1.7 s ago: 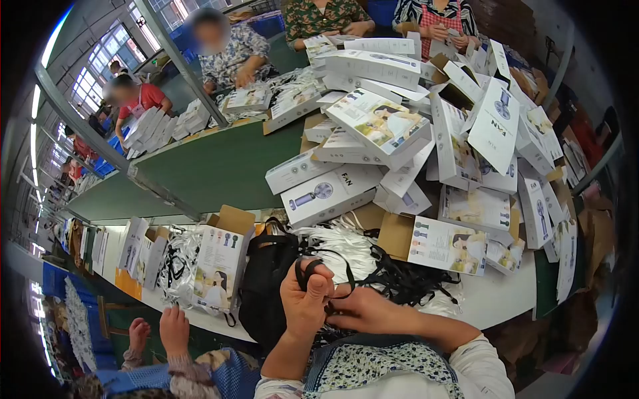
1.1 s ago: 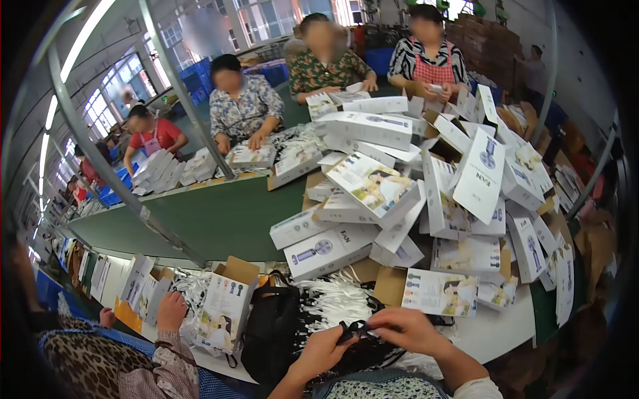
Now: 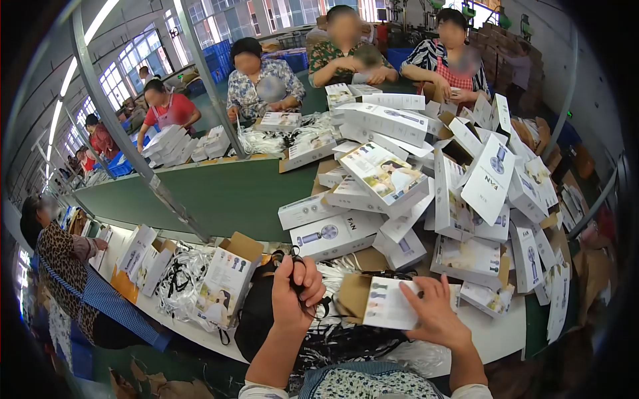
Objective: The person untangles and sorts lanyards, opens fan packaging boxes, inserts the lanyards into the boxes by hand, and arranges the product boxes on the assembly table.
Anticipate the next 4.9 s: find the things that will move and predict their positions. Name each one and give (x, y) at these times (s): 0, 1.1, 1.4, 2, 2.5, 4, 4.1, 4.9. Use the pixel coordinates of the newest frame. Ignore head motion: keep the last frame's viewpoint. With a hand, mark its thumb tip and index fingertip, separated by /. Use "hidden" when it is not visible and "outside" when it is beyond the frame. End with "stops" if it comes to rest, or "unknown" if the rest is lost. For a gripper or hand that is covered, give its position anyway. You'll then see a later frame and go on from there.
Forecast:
white fan box with open flap: (394, 302) (363, 298) (447, 280) (380, 291) (249, 261) (275, 271) (255, 267) (201, 270)
left hand: (284, 256)/(294, 283) (347, 306)/(334, 293) (374, 327)/(361, 283) (362, 327)/(347, 292) (233, 309)/(239, 294) (242, 312)/(249, 299) (221, 315)/(226, 305) (174, 284)/(186, 293)
right hand: (409, 333)/(407, 284) (388, 329)/(397, 284) (421, 302)/(453, 276) (362, 339)/(400, 291) (370, 313)/(376, 285) (355, 323)/(351, 308) stops

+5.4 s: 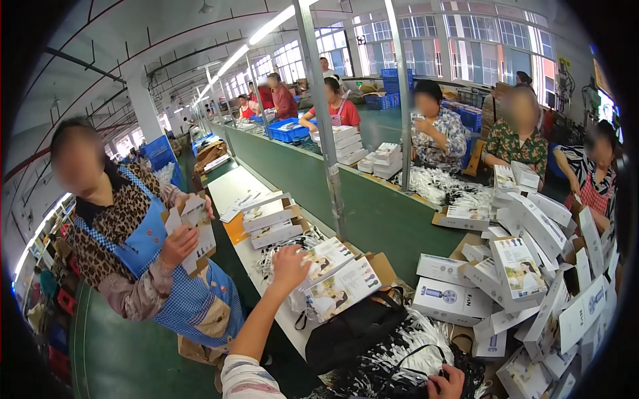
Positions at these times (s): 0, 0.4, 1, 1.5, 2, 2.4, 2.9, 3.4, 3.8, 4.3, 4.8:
white fan box with open flap: (519, 271) (519, 271) (519, 271) (519, 271) (519, 271) (519, 271) (519, 271) (519, 271) (519, 271) (518, 279) (442, 359)
black lanyard: hidden (429, 384) outside outside (497, 392) (441, 357) (416, 363) (460, 369) (450, 344) (423, 318) (442, 287)
left hand: (309, 263)/(305, 255) (418, 382)/(446, 352) outside outside (455, 385)/(451, 388) (446, 361)/(439, 367) (437, 298)/(450, 309) (446, 342)/(431, 351) (452, 321)/(456, 338) (419, 292)/(424, 312) (425, 241)/(439, 268)
right hand: (432, 382)/(436, 375) (439, 384)/(440, 379) outside unknown

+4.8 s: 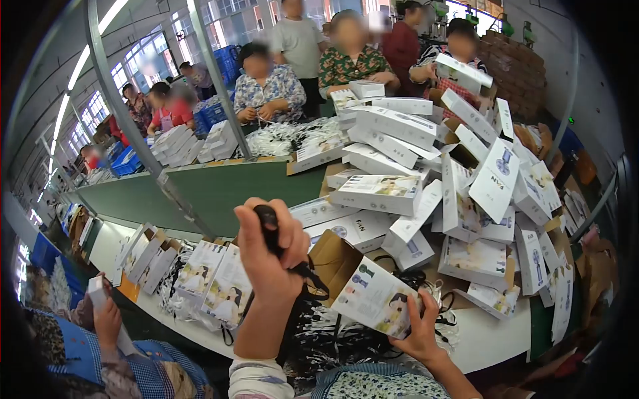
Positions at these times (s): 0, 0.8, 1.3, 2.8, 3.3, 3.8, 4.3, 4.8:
white fan box with open flap: (200, 267) (200, 267) (200, 267) (200, 268) (182, 266) (163, 244) (349, 283) (341, 293)
white fan box with open flap: (371, 294) (408, 267) (250, 231) (386, 278) (378, 277) (390, 261) (402, 244) (377, 231)
left hand: (230, 207)/(268, 225) (385, 333)/(371, 288) (233, 284)/(220, 270) (203, 267)/(192, 271) (181, 277)/(173, 272) (164, 259)/(152, 250) (330, 300)/(325, 278) (335, 325)/(336, 300)
right hand: (393, 335)/(410, 297) (390, 314)/(439, 285) (391, 322)/(419, 285) (377, 322)/(397, 284) (372, 319)/(393, 278) unknown

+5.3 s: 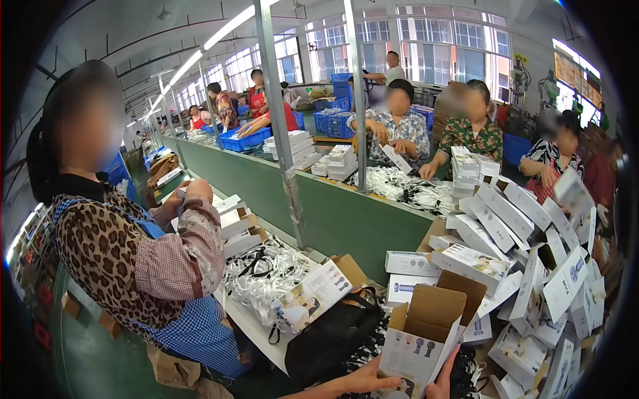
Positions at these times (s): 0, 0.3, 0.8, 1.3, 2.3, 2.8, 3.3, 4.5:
white fan box with open flap: (415, 354) (418, 357) (424, 358) (432, 362) (433, 362) (433, 362) (434, 363) (430, 367)
white fan box with open flap: (460, 309) (465, 305) (467, 302) (413, 342) stops
white fan box with open flap: (313, 295) (313, 295) (313, 295) (313, 295) (308, 297) (303, 301) (302, 306) (297, 307)
left hand: (399, 381)/(402, 358) (396, 387)/(398, 355) (400, 387)/(400, 339) (341, 314)/(327, 273) (310, 326)/(295, 282) (302, 289)/(299, 286) (300, 300)/(303, 285) (295, 302)/(287, 282)
right hand: (426, 379)/(455, 346) (448, 355)/(447, 347) (419, 396)/(448, 355) (434, 388)/(440, 359) unknown

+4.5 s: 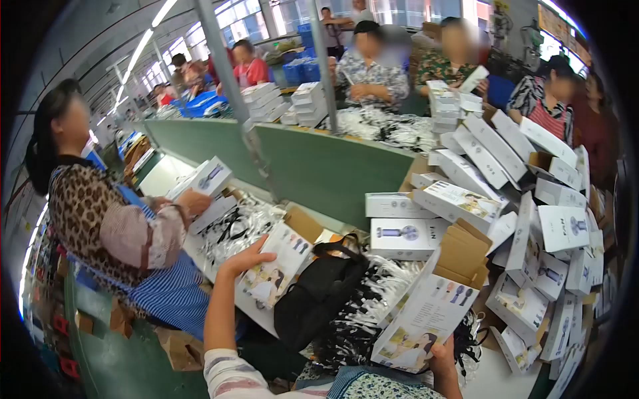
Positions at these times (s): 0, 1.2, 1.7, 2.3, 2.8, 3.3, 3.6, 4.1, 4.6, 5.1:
white fan box with open flap: (427, 317) (424, 317) (413, 306) (347, 271) (249, 249) (284, 268) (279, 261) (300, 271) (305, 266) (303, 264)
white fan box with open flap: (409, 292) (476, 237) (450, 287) (398, 255) (284, 214) (309, 207) (253, 307) (280, 252) (291, 246) (288, 247)
white fan box with open flap: (277, 262) (273, 233) stops
left hand: (274, 258)/(266, 237) (377, 316)/(383, 278) (395, 339)/(396, 318) (341, 311)/(349, 279) (248, 278)/(239, 243) (270, 286)/(266, 245) (268, 272)/(267, 239) (284, 289)/(277, 246) (291, 284)/(279, 242) (328, 295)/(337, 263)
right hand: (433, 347)/(438, 310) (431, 343)/(455, 300) (418, 344)/(457, 301) (432, 353)/(463, 310) (444, 335)/(456, 304) (438, 335)/(448, 308) (440, 335)/(448, 309) stops

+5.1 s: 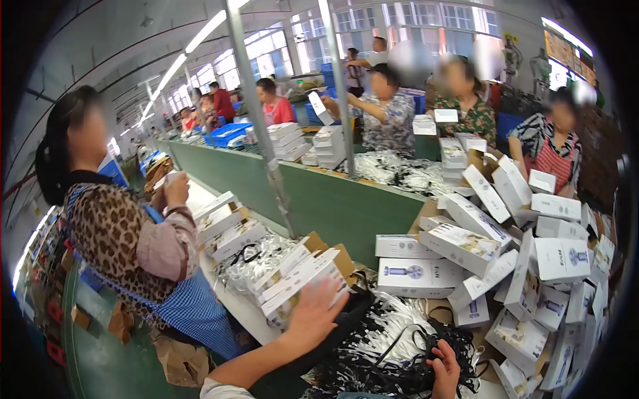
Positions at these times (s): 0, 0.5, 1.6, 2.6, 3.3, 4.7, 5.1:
left hand: (332, 322)/(342, 293) (323, 315)/(334, 297) (374, 344)/(380, 328) stops
right hand: (435, 360)/(442, 343) (436, 359)/(442, 342) (434, 359)/(438, 343) (427, 359)/(431, 346) stops

